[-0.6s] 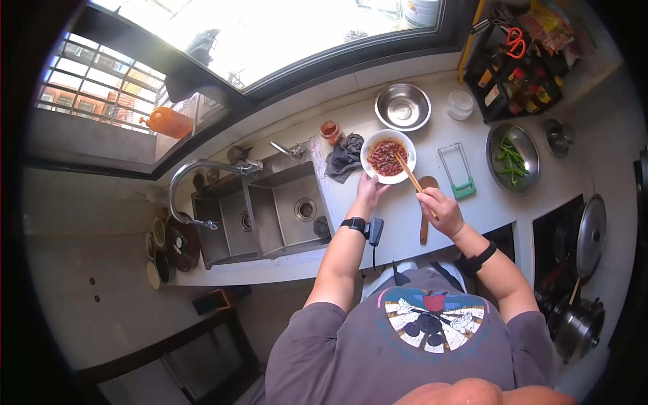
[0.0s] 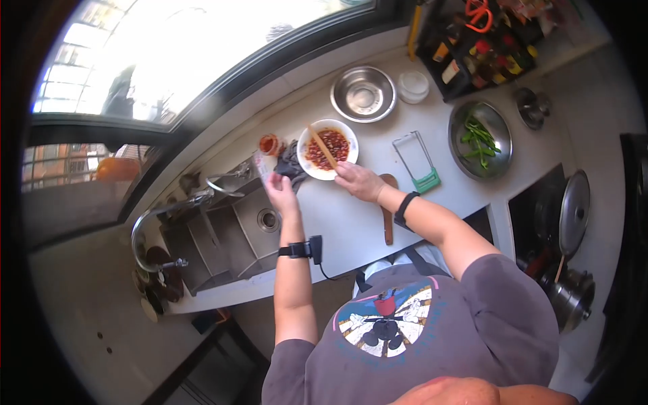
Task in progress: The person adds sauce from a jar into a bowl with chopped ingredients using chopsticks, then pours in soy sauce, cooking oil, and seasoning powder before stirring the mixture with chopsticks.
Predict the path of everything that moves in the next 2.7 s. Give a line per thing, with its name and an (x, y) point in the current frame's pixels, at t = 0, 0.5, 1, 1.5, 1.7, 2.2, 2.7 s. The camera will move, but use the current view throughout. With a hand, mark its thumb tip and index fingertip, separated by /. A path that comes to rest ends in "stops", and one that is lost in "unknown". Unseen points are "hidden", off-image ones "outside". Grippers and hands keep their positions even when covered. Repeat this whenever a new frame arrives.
glass jar of red chili sauce: (269, 146) (268, 146) (296, 216) (271, 355) (258, 353) (212, 358) (203, 370)
left hand: (284, 174)/(272, 169) (282, 140)/(264, 137) (310, 208)/(283, 200) (283, 347)/(260, 346) (268, 347)/(246, 346) (219, 351)/(204, 346) (207, 365)/(197, 364)
right hand: (347, 181)/(339, 175) (420, 208)/(412, 197) (390, 225)/(374, 212) (340, 229)/(327, 223) (396, 188)/(395, 175) (279, 280)/(270, 272) (178, 314)/(171, 309)

